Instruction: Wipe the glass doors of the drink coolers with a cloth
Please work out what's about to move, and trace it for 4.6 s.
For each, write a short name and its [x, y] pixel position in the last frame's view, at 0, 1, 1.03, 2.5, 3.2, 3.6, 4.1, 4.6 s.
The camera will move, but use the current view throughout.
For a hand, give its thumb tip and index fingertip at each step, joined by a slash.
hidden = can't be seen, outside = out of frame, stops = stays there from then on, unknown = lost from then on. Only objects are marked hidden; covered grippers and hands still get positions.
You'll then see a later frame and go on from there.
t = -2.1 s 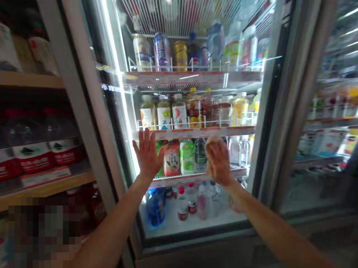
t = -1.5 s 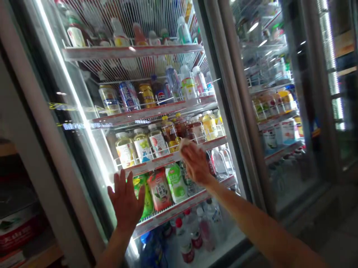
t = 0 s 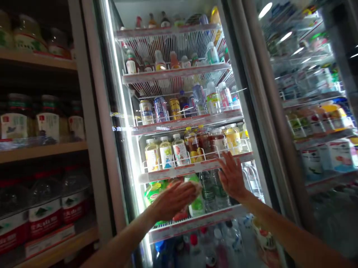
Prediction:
beige cloth: [195, 188] [224, 129] [234, 134] [200, 161] [179, 189] [148, 179] [172, 189] [193, 226]
left hand: [179, 188]/[192, 181] [227, 154]/[234, 143] [232, 156]/[240, 147] [198, 191]/[208, 182] [172, 213]/[184, 207] [152, 206]/[160, 197] [164, 213]/[173, 205] [180, 228]/[191, 222]
right hand: [221, 171]/[218, 157] [283, 177]/[277, 161] [287, 178]/[280, 160] [238, 193]/[232, 177] [209, 193]/[202, 180] [208, 195]/[201, 180] [216, 202]/[208, 187] [218, 215]/[208, 199]

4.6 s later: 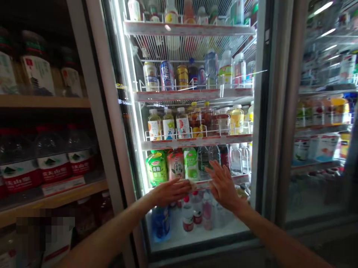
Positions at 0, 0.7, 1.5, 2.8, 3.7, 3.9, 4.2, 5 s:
beige cloth: [189, 186] [201, 184] [214, 164] [157, 132] [183, 129] [141, 95] [155, 91] [236, 115]
left hand: [177, 186]/[187, 183] [190, 185]/[200, 181] [205, 173]/[215, 169] [157, 151]/[165, 143] [171, 137]/[180, 129] [157, 118]/[158, 104] [169, 116]/[175, 105] [228, 136]/[238, 129]
right hand: [212, 179]/[206, 166] [223, 178]/[218, 166] [234, 175]/[230, 161] [209, 171]/[204, 159] [212, 169]/[207, 155] [218, 166]/[214, 152] [220, 153]/[219, 138] [268, 159]/[268, 145]

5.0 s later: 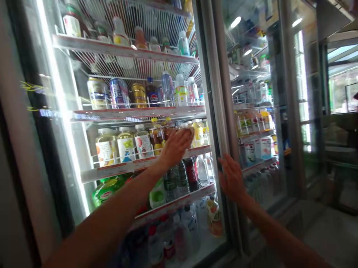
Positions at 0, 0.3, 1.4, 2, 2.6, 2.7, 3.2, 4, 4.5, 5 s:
beige cloth: [190, 132] [197, 126] [173, 174] [135, 207] [116, 172] [115, 170] [154, 150] [184, 130] [171, 120] [147, 124]
left hand: [185, 154]/[194, 146] [195, 149]/[204, 141] [163, 202]/[174, 193] [122, 222]/[136, 212] [116, 190]/[110, 174] [121, 193]/[114, 175] [87, 198]/[72, 184] [94, 188]/[79, 172] [91, 172]/[72, 156] [91, 174]/[72, 158]
right hand: [220, 172]/[218, 159] [225, 172]/[222, 158] [196, 192]/[191, 178] [169, 203]/[161, 190] [136, 204]/[122, 190] [119, 204]/[106, 187] [156, 170]/[151, 157] [181, 148]/[180, 135] [168, 138]/[167, 126] [148, 142]/[145, 128]

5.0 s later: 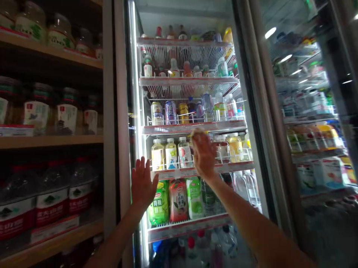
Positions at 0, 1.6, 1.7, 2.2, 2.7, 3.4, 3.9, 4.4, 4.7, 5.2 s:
beige cloth: [197, 136] [163, 189] [167, 213] [179, 235] [196, 246] [244, 177] [215, 179] [242, 153] [218, 158] [238, 133]
right hand: [198, 152]/[195, 139] [178, 203]/[168, 193] [180, 222]/[169, 214] [190, 244]/[179, 234] [210, 255]/[195, 244] [242, 196]/[239, 182] [233, 189]/[222, 176] [238, 171]/[231, 159] [229, 170]/[220, 159] [228, 152]/[224, 138]

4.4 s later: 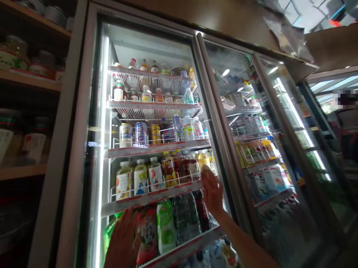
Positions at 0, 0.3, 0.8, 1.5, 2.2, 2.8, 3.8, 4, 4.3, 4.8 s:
beige cloth: [206, 171] [186, 179] [201, 154] [166, 158] [161, 178] [117, 186] [141, 152] [176, 162] [193, 159] [214, 201]
left hand: [138, 233]/[139, 214] [134, 229]/[133, 211] [124, 200]/[119, 183] [113, 191]/[113, 178] [120, 200]/[117, 182] [122, 201]/[124, 186] [148, 166]/[147, 155] [170, 172]/[179, 166] [189, 173]/[194, 163] [206, 215]/[217, 207]
right hand: [203, 190]/[197, 178] [196, 190]/[187, 179] [194, 171]/[190, 159] [170, 171]/[161, 161] [171, 187]/[163, 178] [126, 210]/[116, 200] [189, 183]/[186, 171] [189, 186]/[185, 174] [204, 190]/[202, 177] [237, 224]/[232, 207]

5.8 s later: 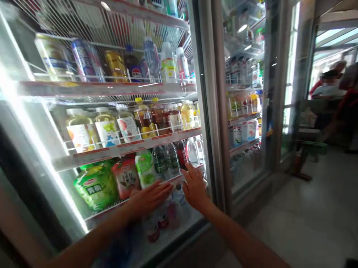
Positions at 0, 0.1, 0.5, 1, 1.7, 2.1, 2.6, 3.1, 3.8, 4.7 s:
beige cloth: [169, 187] [163, 163] [153, 184] [100, 165] [100, 157] [103, 152] [124, 170] [82, 131] [65, 126] [90, 150]
left hand: [158, 195]/[173, 187] [151, 182]/[167, 174] [139, 200]/[154, 193] [99, 195]/[109, 182] [101, 190]/[113, 177] [105, 180]/[115, 168] [107, 181]/[122, 170] [95, 167]/[102, 152] [87, 163]/[93, 146] [77, 183]/[66, 166]
right hand: [186, 180]/[181, 168] [186, 181]/[180, 170] [177, 185]/[171, 175] [162, 193]/[154, 183] [152, 192]/[142, 180] [160, 190]/[152, 179] [159, 192]/[149, 180] [153, 187]/[143, 175] [139, 185]/[127, 173] [75, 179]/[71, 162]

